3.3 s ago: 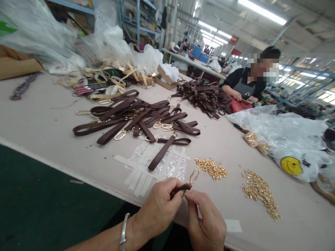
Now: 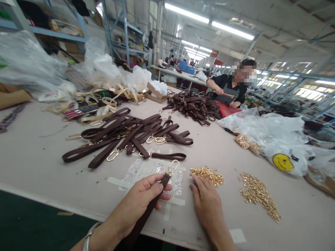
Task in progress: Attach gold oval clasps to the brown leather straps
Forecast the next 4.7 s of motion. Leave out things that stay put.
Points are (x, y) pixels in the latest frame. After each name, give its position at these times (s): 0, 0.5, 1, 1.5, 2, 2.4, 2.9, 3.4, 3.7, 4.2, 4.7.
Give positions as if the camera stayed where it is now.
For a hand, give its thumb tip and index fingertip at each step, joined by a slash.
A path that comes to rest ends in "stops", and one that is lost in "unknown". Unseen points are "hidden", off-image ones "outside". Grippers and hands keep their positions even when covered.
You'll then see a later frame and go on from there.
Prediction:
brown leather strap with gold clasp: (154, 197) (176, 200) (177, 205) (177, 206) (174, 203) (177, 206) (175, 201) (170, 196) (172, 196) stops
left hand: (166, 182)/(170, 179) (181, 203)/(188, 199) (181, 209)/(190, 203) (179, 207)/(182, 196) (184, 207)/(183, 199) (183, 206)/(183, 205) (179, 199)/(180, 204) (176, 191)/(175, 198) (176, 192)/(174, 197) (175, 194)/(176, 199) (175, 198)/(178, 202)
right hand: (194, 185)/(192, 178) (182, 203)/(180, 203) (181, 210)/(181, 211) (193, 202)/(197, 201) (234, 168)/(234, 166) (238, 167)/(234, 164) (239, 167)/(235, 164) (220, 161)/(220, 159) (219, 161)/(221, 161) (212, 166)/(211, 166) (182, 202)/(177, 200)

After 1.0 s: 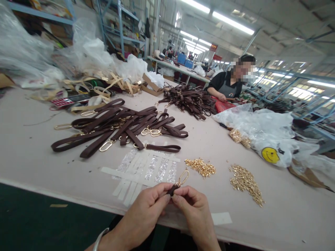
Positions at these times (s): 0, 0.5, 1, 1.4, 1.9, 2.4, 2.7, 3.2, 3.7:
brown leather strap with gold clasp: (169, 192) (172, 193) (169, 189) (170, 191) (167, 188) (163, 183) (164, 183) (162, 183) (163, 186)
left hand: (173, 195)/(181, 190) (170, 194)/(174, 185) (176, 194)/(175, 188) (174, 193)/(175, 192) (171, 186)/(172, 192) (168, 180)/(167, 186) (167, 180)/(167, 185) (167, 182)/(167, 186) (167, 186)/(169, 190)
right hand: (172, 196)/(173, 197) (184, 189)/(188, 188) (225, 160)/(224, 158) (228, 159)/(225, 156) (229, 159)/(226, 156) (212, 153)/(212, 152) (211, 154)/(213, 154) (204, 158)/(203, 158) (174, 190)/(169, 187)

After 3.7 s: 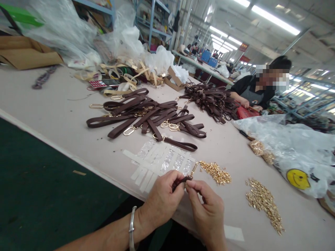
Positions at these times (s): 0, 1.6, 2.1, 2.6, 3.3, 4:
brown leather strap with gold clasp: (143, 119) (143, 119) (143, 119) (151, 127) (164, 144) (165, 165)

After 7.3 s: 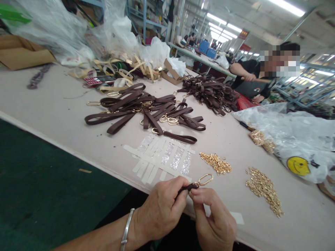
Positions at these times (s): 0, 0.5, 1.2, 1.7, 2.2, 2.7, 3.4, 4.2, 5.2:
brown leather strap with gold clasp: (186, 188) (189, 190) (196, 213) hidden hidden hidden hidden hidden hidden
brown leather strap with gold clasp: (180, 137) (180, 137) (180, 137) (180, 137) (191, 139) (163, 184) (169, 181) (176, 184) (182, 185)
left hand: (185, 193)/(191, 197) (190, 193)/(197, 197) (203, 221)/(206, 219) (169, 133)/(170, 129) (179, 133)/(179, 128) (180, 166)/(175, 149) (177, 184)/(177, 179) (181, 187)/(183, 183) (189, 191)/(196, 185)
right hand: (198, 198)/(193, 201) (196, 192)/(205, 187) unknown

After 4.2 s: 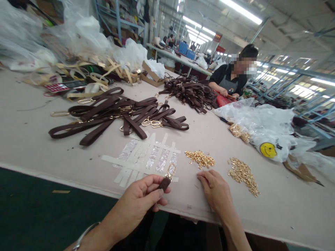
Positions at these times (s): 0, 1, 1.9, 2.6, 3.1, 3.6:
brown leather strap with gold clasp: (161, 187) (167, 187) stops
left hand: (166, 190)/(168, 185) (173, 191)/(180, 184) (175, 190)/(178, 178) (177, 183)/(179, 183) (173, 185)/(176, 187) (170, 189)/(175, 190)
right hand: (200, 176)/(197, 177) (174, 191)/(172, 191) (203, 184)/(203, 181) (231, 174)/(225, 174) (225, 177)/(225, 175) (179, 194)/(179, 195)

